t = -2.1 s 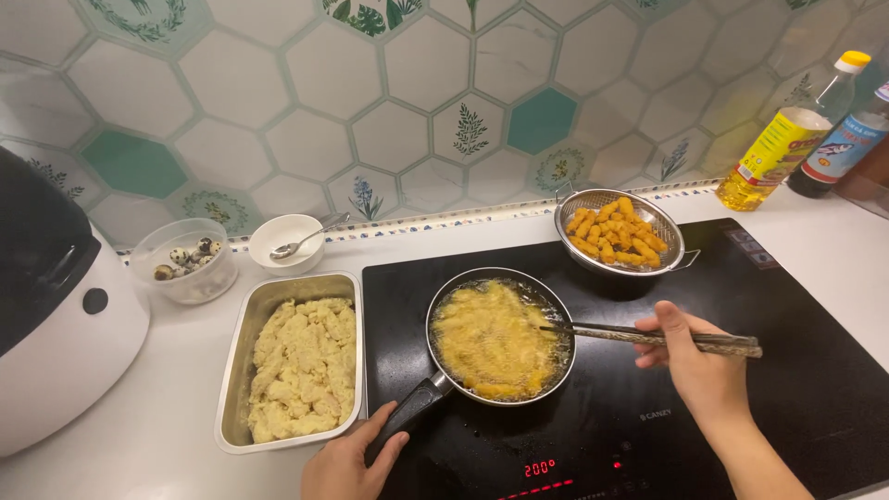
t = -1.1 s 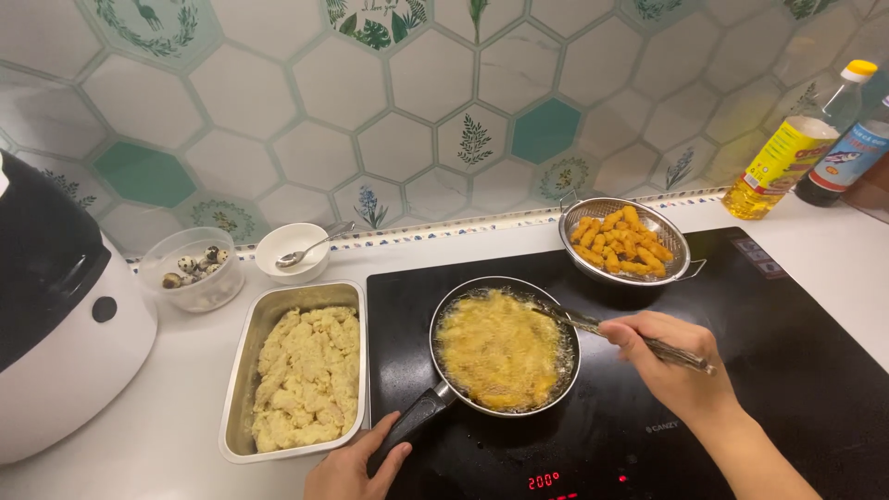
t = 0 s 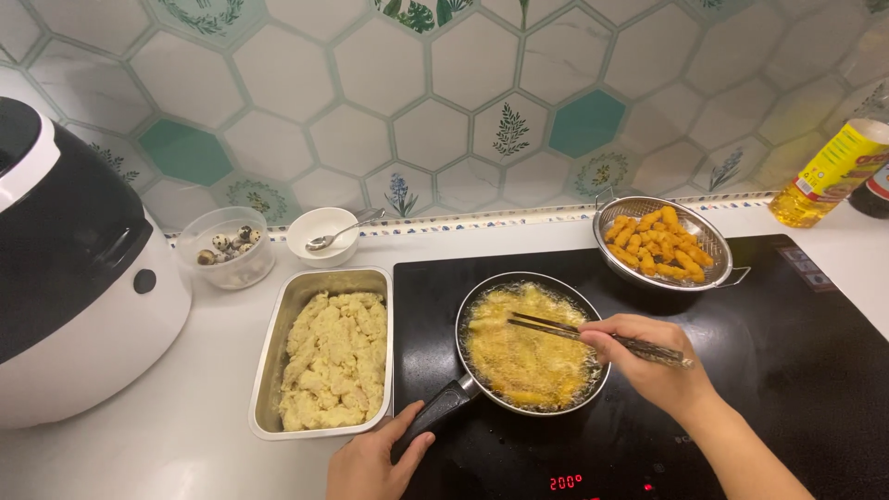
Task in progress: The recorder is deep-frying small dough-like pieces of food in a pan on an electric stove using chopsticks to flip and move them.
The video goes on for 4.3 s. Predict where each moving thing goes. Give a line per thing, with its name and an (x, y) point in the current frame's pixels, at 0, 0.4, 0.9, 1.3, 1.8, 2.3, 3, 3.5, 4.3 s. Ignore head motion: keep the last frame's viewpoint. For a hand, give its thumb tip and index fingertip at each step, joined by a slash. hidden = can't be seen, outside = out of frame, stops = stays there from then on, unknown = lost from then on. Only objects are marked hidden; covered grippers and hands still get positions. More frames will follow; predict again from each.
pair of dark wooden chopsticks: (600, 339) (622, 330) (597, 336) (664, 364) (675, 365) (668, 388) (615, 396) (642, 366) (625, 398)
right hand: (590, 339)/(582, 329) (615, 326)/(606, 317) (595, 334)/(584, 326) (658, 348)/(647, 344) (676, 346)/(661, 347) (663, 380)/(650, 372) (592, 394)/(590, 372) (653, 347)/(632, 355) (605, 397)/(601, 382)

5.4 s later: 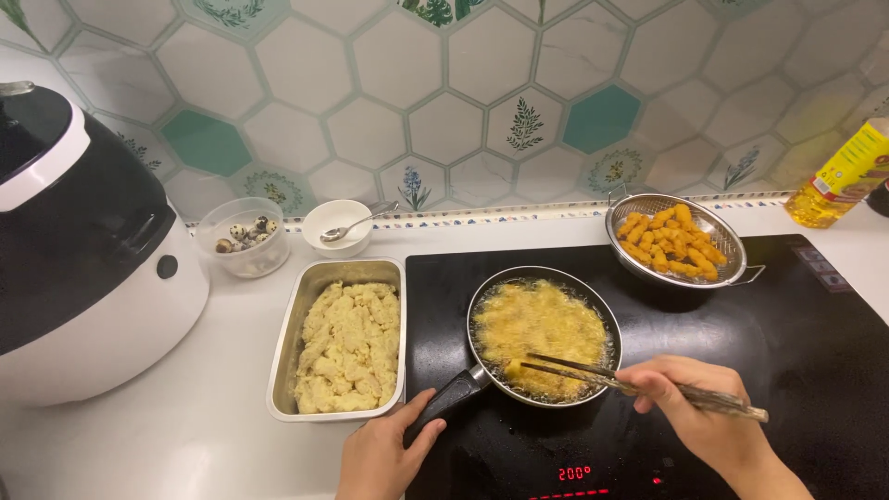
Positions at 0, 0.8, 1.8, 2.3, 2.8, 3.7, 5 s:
pair of dark wooden chopsticks: (643, 387) (627, 352) (629, 342) (616, 332) (599, 325) (616, 299) (597, 299)
right hand: (646, 373)/(628, 369) (642, 326)/(619, 342) (637, 318)/(612, 332) (611, 326)/(600, 325) (585, 325)/(580, 325) (617, 274)/(602, 291) (597, 271)/(585, 292)

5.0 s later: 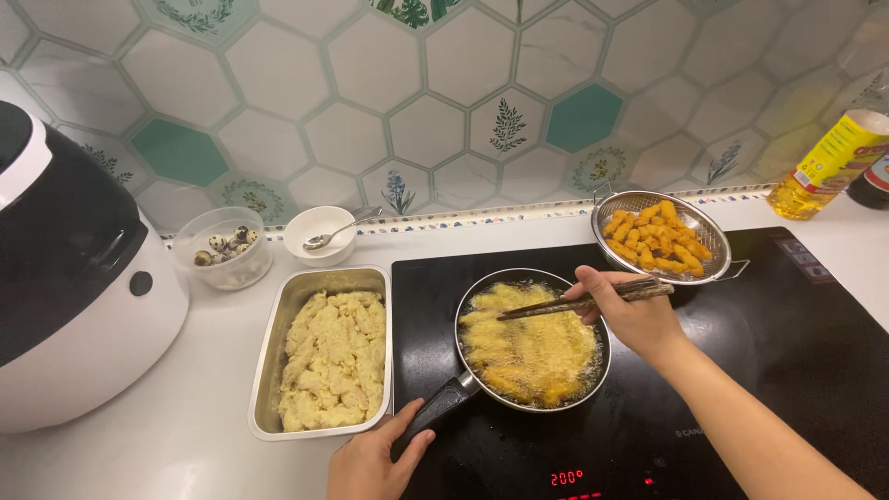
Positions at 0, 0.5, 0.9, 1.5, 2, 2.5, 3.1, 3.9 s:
pair of dark wooden chopsticks: (586, 301) (596, 292) (607, 311) (648, 322) (615, 365) (660, 341) (656, 348) (630, 375)
right hand: (585, 274)/(574, 294) (595, 271)/(585, 283) (603, 289)/(596, 301) (637, 305)/(628, 310) (596, 353)/(603, 348) (677, 305)/(646, 333) (658, 315)/(640, 332) (607, 363)/(613, 358)

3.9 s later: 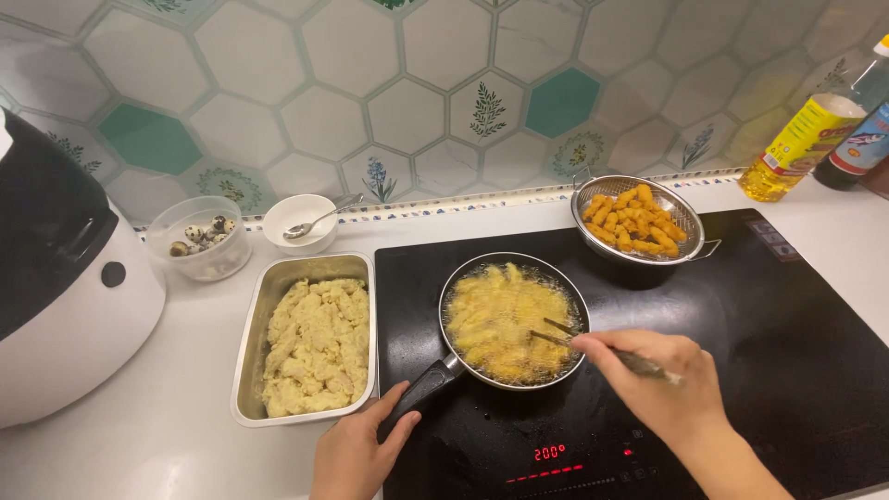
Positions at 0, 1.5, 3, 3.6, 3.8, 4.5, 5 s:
pair of dark wooden chopsticks: (606, 351) (637, 343) (596, 325) (584, 305) (561, 301) (611, 348) (603, 365)
right hand: (585, 340)/(590, 336) (640, 310)/(625, 326) (580, 326)/(576, 314) (572, 301)/(566, 295) (558, 299)/(552, 290) (600, 339)/(589, 337) (590, 361)/(580, 356)

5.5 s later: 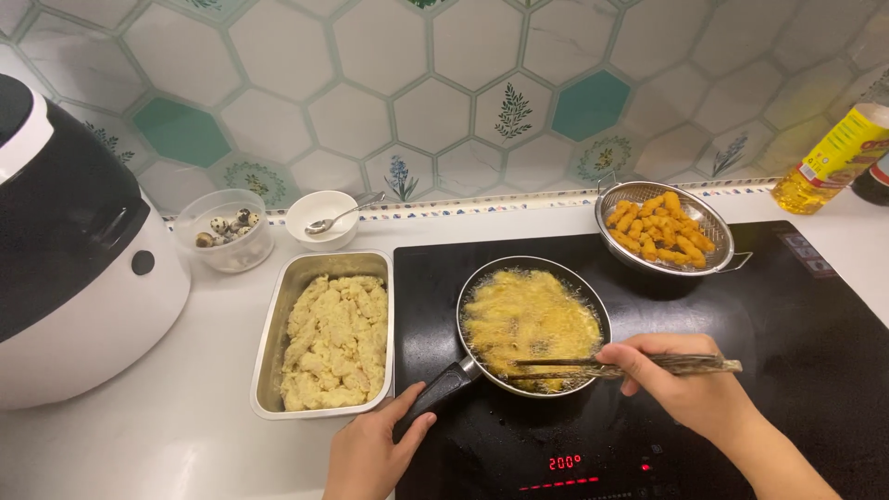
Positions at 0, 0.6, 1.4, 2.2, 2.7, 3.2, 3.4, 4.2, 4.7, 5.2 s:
pair of dark wooden chopsticks: (625, 367) (611, 355) (630, 368) (643, 377) (678, 357) (671, 357) (668, 349) (633, 324) (614, 337) (606, 309)
golden fried dough stick: hidden (543, 380) (543, 380) (548, 375) (551, 358) (545, 375) (546, 379) (554, 378) hidden hidden
right hand: (609, 357)/(601, 356) (621, 321)/(609, 346) (628, 349)/(617, 362) (636, 369)/(631, 366) (741, 314)/(692, 349) (694, 310)/(667, 347) (684, 305)/(661, 341) (638, 306)/(623, 316) (595, 344)/(591, 333) (605, 299)/(592, 302)

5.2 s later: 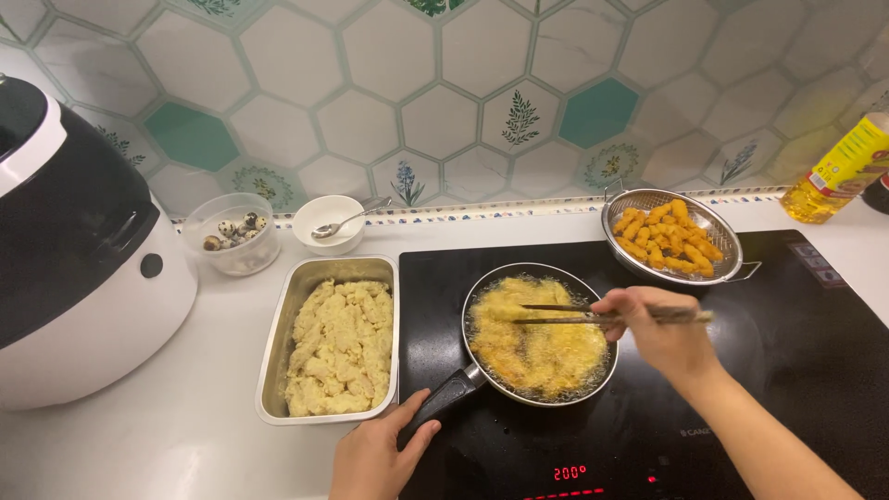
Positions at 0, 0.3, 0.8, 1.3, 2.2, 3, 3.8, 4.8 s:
pair of dark wooden chopsticks: (614, 315) (622, 306) (607, 323) (613, 319) (596, 308) (623, 311) (678, 338) (609, 376)
right hand: (613, 305)/(600, 308) (652, 265)/(624, 294) (601, 313)/(592, 318) (607, 308)/(598, 315) (592, 299)/(586, 302) (616, 310)/(607, 307) (660, 322)/(658, 324) (593, 380)/(588, 377)

